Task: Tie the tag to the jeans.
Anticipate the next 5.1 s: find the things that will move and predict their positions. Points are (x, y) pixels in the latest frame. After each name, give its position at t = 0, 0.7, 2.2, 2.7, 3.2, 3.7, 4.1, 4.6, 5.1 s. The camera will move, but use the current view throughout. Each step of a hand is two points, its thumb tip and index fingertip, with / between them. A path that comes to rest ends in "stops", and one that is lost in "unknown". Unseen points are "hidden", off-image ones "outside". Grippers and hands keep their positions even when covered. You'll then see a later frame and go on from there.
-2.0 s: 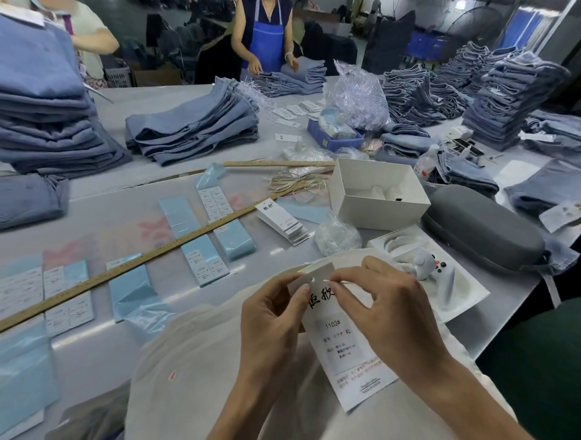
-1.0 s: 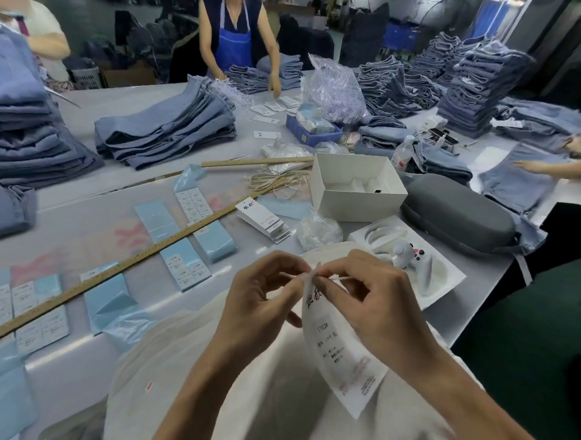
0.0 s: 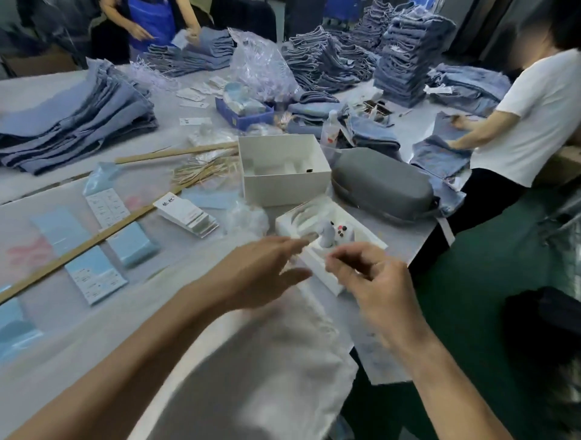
white paper hang tag: (377, 349) (348, 328) hidden (344, 355) (348, 349) (353, 344) (349, 350) (367, 314) (357, 308)
thin white tag string: (323, 254) (332, 295) (336, 298) (330, 296) (331, 290) (325, 273) (326, 283) (359, 300) (356, 288)
beige jeans: (241, 358) (233, 354) (246, 343) (255, 335) (273, 329) (287, 327) stops
left hand: (311, 269)/(314, 249) (275, 262)/(258, 248) (330, 282)/(323, 290) (323, 295)/(330, 288) (323, 285)/(325, 284) (324, 240)/(322, 240) (329, 250)/(331, 248) (342, 279)/(348, 269) (350, 285)/(358, 277)
right hand: (326, 261)/(327, 255) (327, 276)/(325, 274) (332, 300)/(336, 297) (328, 294)/(328, 291) (327, 291)/(328, 289) (354, 308)/(346, 303) (331, 320)/(333, 314) (380, 306)/(376, 294) (364, 293)/(359, 285)

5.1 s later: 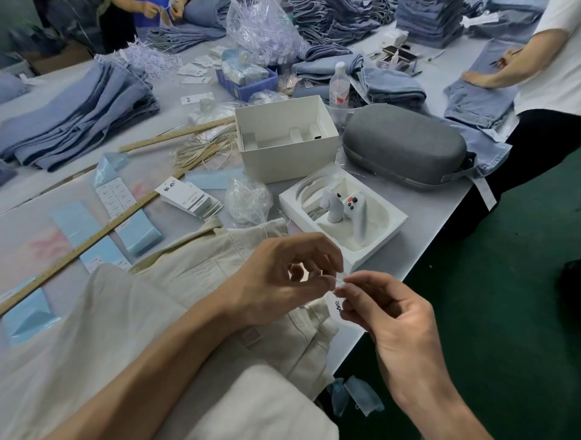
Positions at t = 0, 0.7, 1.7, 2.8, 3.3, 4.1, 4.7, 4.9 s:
white paper hang tag: (340, 307) (333, 306) (331, 306) (332, 293) (330, 293) (329, 296) stops
thin white tag string: (339, 282) (332, 280) (329, 281) (331, 273) (328, 273) stops
left hand: (334, 278)/(340, 269) (322, 279)/(332, 273) (323, 277)/(333, 273) (323, 272)/(326, 260) (321, 276)/(325, 262) stops
right hand: (347, 289)/(345, 277) (342, 286)/(339, 276) (336, 290)/(333, 282) (342, 283)/(337, 271) (337, 282)/(330, 271) stops

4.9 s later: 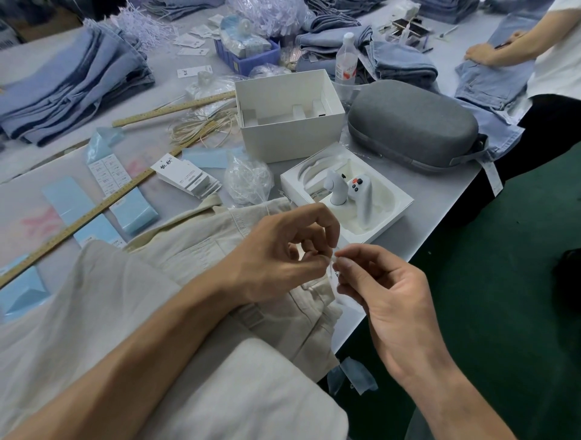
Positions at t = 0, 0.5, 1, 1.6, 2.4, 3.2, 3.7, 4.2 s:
white paper hang tag: (334, 279) (349, 283) (347, 278) (333, 267) (336, 275) hidden hidden hidden
thin white tag string: (333, 258) (335, 245) (345, 249) (338, 247) (336, 251) hidden hidden hidden
beige jeans: (222, 327) (222, 327) (222, 327) (222, 327) (222, 327) (208, 325) (231, 300) (231, 300)
left hand: (324, 256)/(330, 244) (331, 250)/(328, 236) (330, 240)/(331, 240) (336, 238)/(333, 243) (336, 244)/(333, 245) (62, 334)/(62, 343) (180, 211)/(183, 173) outside
right hand: (342, 262)/(336, 251) (348, 252)/(343, 237) (367, 245)/(358, 233) (344, 247)/(339, 236) (344, 252)/(336, 243) (304, 251)/(292, 242) (222, 211)/(197, 211) (205, 326)/(172, 306)

